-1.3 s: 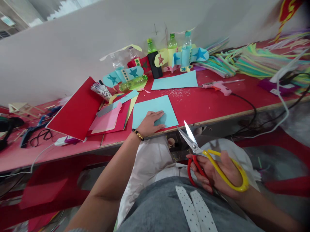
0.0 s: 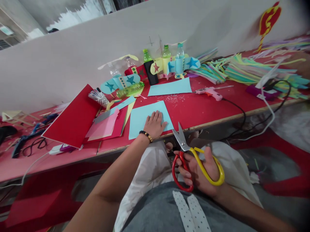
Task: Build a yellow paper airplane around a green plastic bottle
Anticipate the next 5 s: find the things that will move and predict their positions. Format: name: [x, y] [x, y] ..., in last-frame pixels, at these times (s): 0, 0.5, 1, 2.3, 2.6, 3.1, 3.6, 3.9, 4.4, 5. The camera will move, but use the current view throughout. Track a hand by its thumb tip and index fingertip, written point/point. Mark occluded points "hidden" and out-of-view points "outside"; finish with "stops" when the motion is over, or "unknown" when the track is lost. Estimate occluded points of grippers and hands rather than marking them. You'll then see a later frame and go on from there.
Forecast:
scissors with red and yellow handles: [187, 150] [185, 146] [184, 146] [184, 138] [182, 136] [181, 131] [181, 131] [181, 131] [183, 129] [184, 116]
light blue square paper sheet: [150, 119] [150, 119] [150, 120] [152, 125] [153, 125] [152, 126] [151, 128] [152, 129] [152, 129] [149, 123]
left hand: [166, 122]/[162, 114] [166, 122]/[162, 114] [167, 126]/[164, 116] [167, 136]/[166, 124] [166, 121]/[166, 117] unknown
right hand: [204, 147]/[181, 153] [202, 142]/[179, 148] [201, 145]/[177, 150] [201, 135]/[176, 139] [199, 135]/[178, 141] [199, 129]/[177, 134] [198, 131]/[175, 135] [198, 130]/[177, 136] [199, 127]/[179, 133] [187, 117]/[183, 123]

